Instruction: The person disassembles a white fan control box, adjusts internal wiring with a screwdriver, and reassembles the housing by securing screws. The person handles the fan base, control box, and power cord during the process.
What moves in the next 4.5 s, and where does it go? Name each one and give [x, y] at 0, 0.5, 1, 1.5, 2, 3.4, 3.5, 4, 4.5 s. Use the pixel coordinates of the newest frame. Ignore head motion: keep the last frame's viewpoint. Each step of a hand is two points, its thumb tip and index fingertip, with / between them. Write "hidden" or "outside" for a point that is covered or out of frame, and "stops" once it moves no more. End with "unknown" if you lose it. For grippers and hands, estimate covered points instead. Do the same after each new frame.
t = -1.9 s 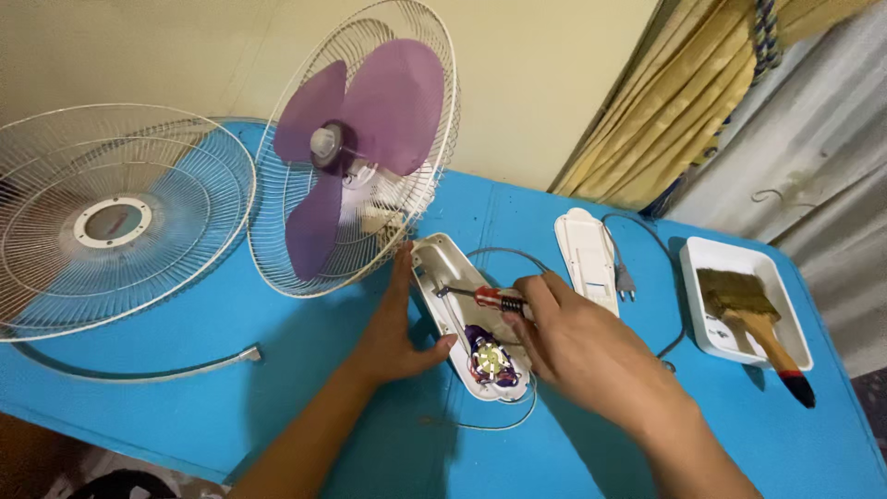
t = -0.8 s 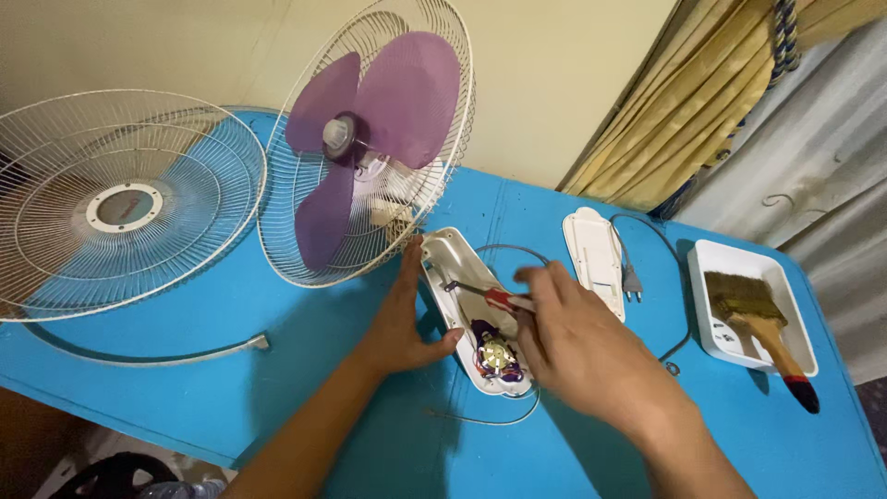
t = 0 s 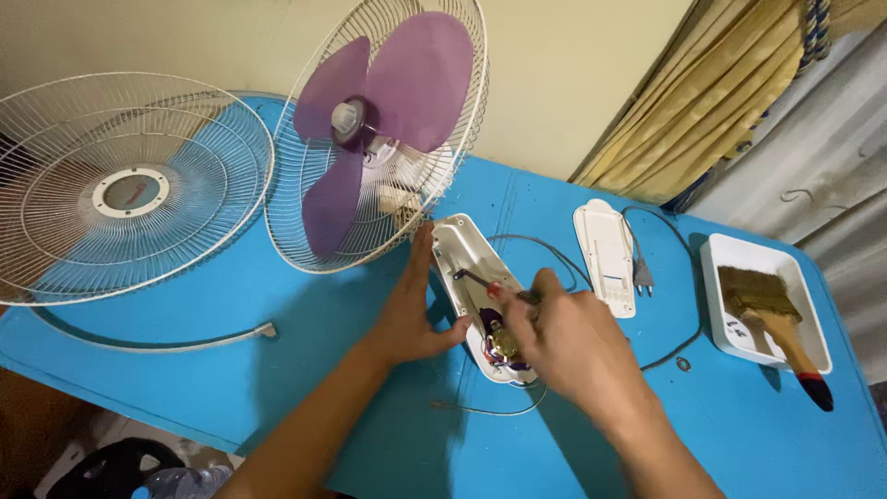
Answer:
red and black handled screwdriver: [498, 291] [509, 284] [507, 284] [507, 290] [507, 291] [518, 297] stops
right hand: [507, 297]/[537, 308] [519, 306]/[531, 281] [522, 320]/[528, 281] [498, 318]/[529, 273] [501, 308]/[529, 298] [531, 307]/[538, 293] [530, 305]/[536, 293] [529, 306]/[534, 294] [523, 319]/[528, 295]

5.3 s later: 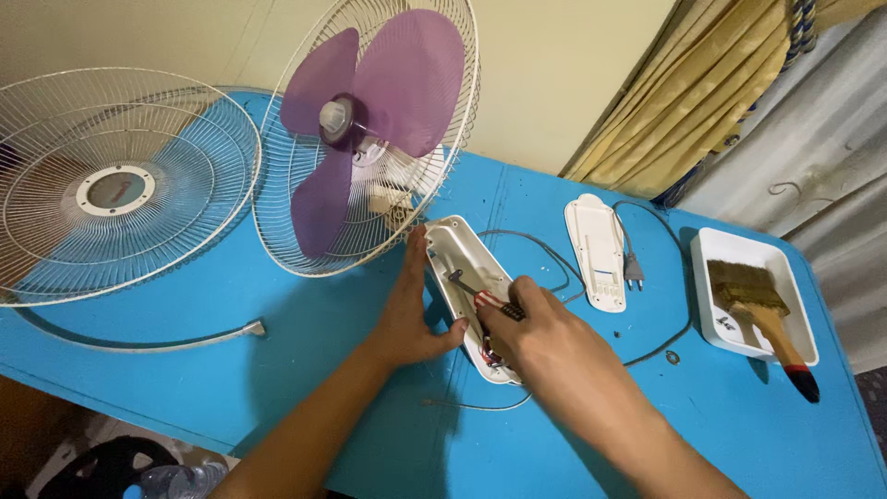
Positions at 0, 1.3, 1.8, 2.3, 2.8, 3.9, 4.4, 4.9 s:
red and black handled screwdriver: [491, 301] [483, 300] [483, 299] [482, 295] [482, 295] [552, 288] [611, 273] [589, 292]
left hand: [462, 321]/[419, 235] [467, 315]/[418, 244] [468, 315]/[416, 246] [471, 316]/[420, 245] [469, 314]/[423, 245] [464, 313]/[433, 249] [462, 314]/[423, 248] [452, 304]/[399, 242]
right hand: [504, 349]/[484, 302] [491, 335]/[518, 308] [504, 353]/[499, 299] [477, 315]/[505, 312] [508, 350]/[503, 305] [560, 307]/[573, 290] [614, 306]/[630, 279] [588, 318]/[599, 295]

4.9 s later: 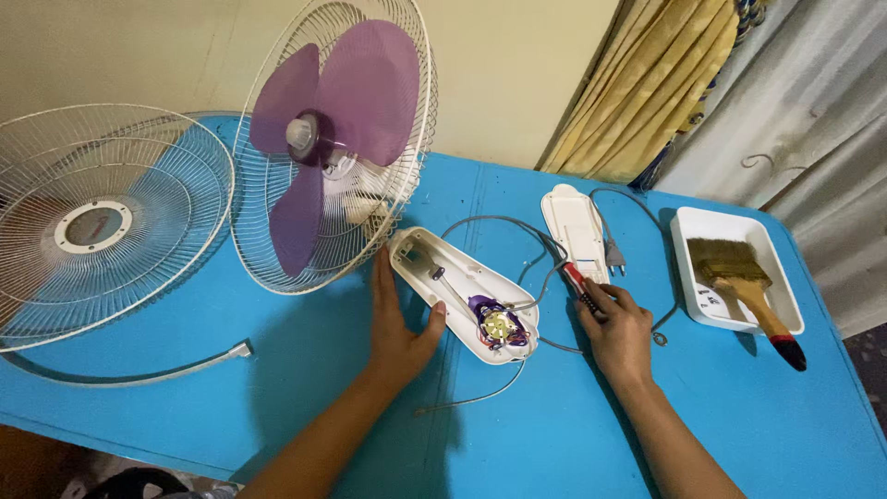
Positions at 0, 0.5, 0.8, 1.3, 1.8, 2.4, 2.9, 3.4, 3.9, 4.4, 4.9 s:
white plastic cover plate: [574, 233] [574, 233] [574, 233] [574, 233] [574, 233] [575, 229] [586, 225] [551, 233] [581, 248] [587, 217] [514, 338]
purple-bladed fan with white control housing: [464, 294] [463, 297] [458, 293] [452, 292] [466, 296] [479, 286] [482, 282] [479, 284] [473, 265] stops
left hand: [439, 305]/[381, 248] [439, 302]/[401, 254] [439, 302]/[393, 252] [439, 309]/[393, 254] [454, 305]/[395, 252] [465, 286]/[409, 234] [467, 287]/[408, 261] [462, 291]/[412, 267] [518, 329]/[505, 276] [590, 273]/[536, 168] [508, 314]/[511, 319]
right hand: [579, 305]/[587, 281] [535, 304]/[547, 274] [470, 322]/[492, 258] [453, 298]/[487, 271] [496, 296]/[514, 273] [581, 277]/[610, 293] [604, 266]/[616, 263] [609, 321]/[609, 294] [623, 315]/[632, 289] [605, 317]/[596, 313] [548, 351]/[551, 361]

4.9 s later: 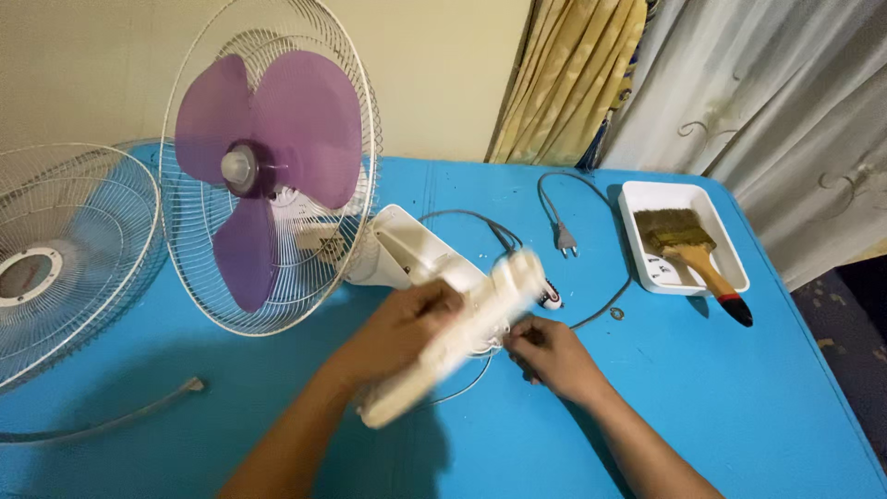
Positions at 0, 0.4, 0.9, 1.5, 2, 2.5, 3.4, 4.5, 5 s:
white plastic cover plate: [457, 337] [432, 428] [425, 401] [435, 395] [434, 394] [415, 420] [418, 413] [406, 366] [408, 363]
purple-bladed fan with white control housing: [427, 269] [437, 276] [434, 271] [438, 270] [436, 268] [427, 290] [424, 289] [421, 278] [413, 274]
left hand: [459, 312]/[465, 316] [472, 360]/[483, 328] [469, 354]/[469, 347] [467, 355]/[468, 343] [468, 356]/[471, 348] [450, 365]/[460, 365] [409, 326]/[390, 325] [410, 295]/[370, 249] [407, 295]/[357, 249]
right hand: [510, 342]/[514, 351] [517, 331]/[522, 336] [524, 335]/[519, 330] [530, 337]/[516, 324] [509, 312]/[490, 320] [501, 317]/[491, 320] [403, 234]/[400, 227] [390, 223]/[377, 214] [432, 278]/[442, 287]

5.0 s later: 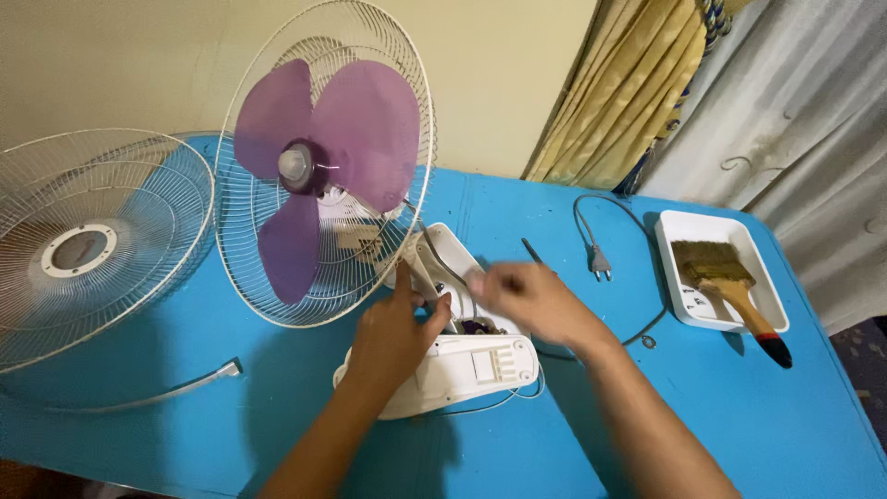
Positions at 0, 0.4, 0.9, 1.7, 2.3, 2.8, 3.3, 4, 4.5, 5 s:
white plastic cover plate: [446, 373] [524, 352] [583, 266] [600, 285] [479, 305] [473, 302] [475, 307] [467, 308] [468, 304] [462, 303]
purple-bladed fan with white control housing: [455, 284] [458, 282] [472, 303] [464, 303] [441, 304] stops
left hand: [447, 304]/[401, 255] [447, 304]/[400, 253] [449, 307]/[416, 279] [455, 323]/[396, 268] [446, 321]/[398, 277] [448, 318]/[400, 277] [447, 317]/[401, 276] [478, 332]/[403, 281] [466, 325]/[399, 268] [463, 315]/[402, 268]
right hand: [475, 289]/[482, 299] [592, 332]/[588, 339] [679, 267]/[662, 268] [658, 216]/[648, 226] [454, 219]/[438, 235] [448, 222]/[437, 221] [444, 228]/[437, 222] [443, 228]/[436, 219] [443, 220]/[441, 215] [439, 217]/[438, 207]

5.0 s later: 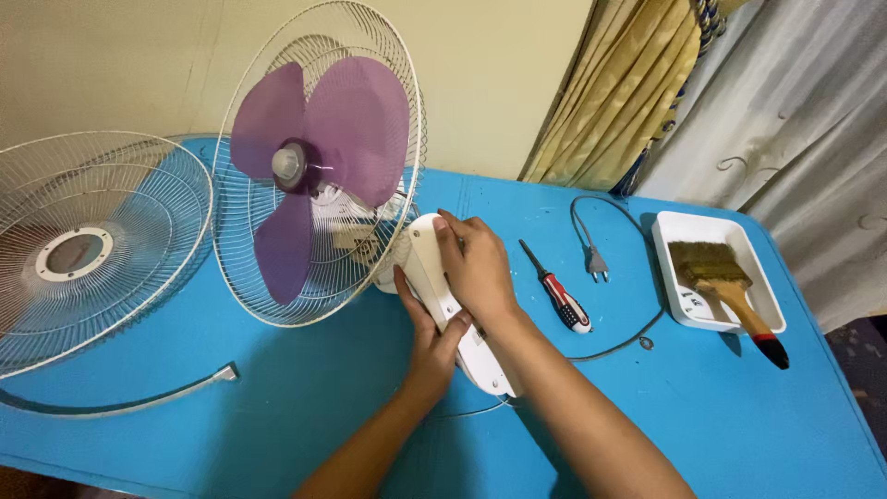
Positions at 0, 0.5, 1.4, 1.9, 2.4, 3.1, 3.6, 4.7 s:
white plastic cover plate: [462, 305] [456, 273] [465, 258] [463, 258] [455, 250] [451, 249] [452, 253] [452, 282]
purple-bladed fan with white control housing: [438, 306] [430, 279] [442, 263] [441, 262] [432, 258] [429, 257] [430, 261] [431, 287]
left hand: [463, 317]/[402, 271] [447, 281]/[386, 235] [451, 255]/[387, 227] [450, 256]/[387, 229] [430, 236]/[381, 223] [425, 236]/[381, 226] [424, 240]/[397, 217] [441, 282]/[394, 240]
right hand: [438, 220]/[438, 210] [549, 265]/[527, 253] [550, 383]/[546, 345] [521, 397]/[516, 373] [550, 342]/[543, 344] [558, 352]/[546, 352] [535, 375]/[527, 350] [485, 300]/[481, 263]

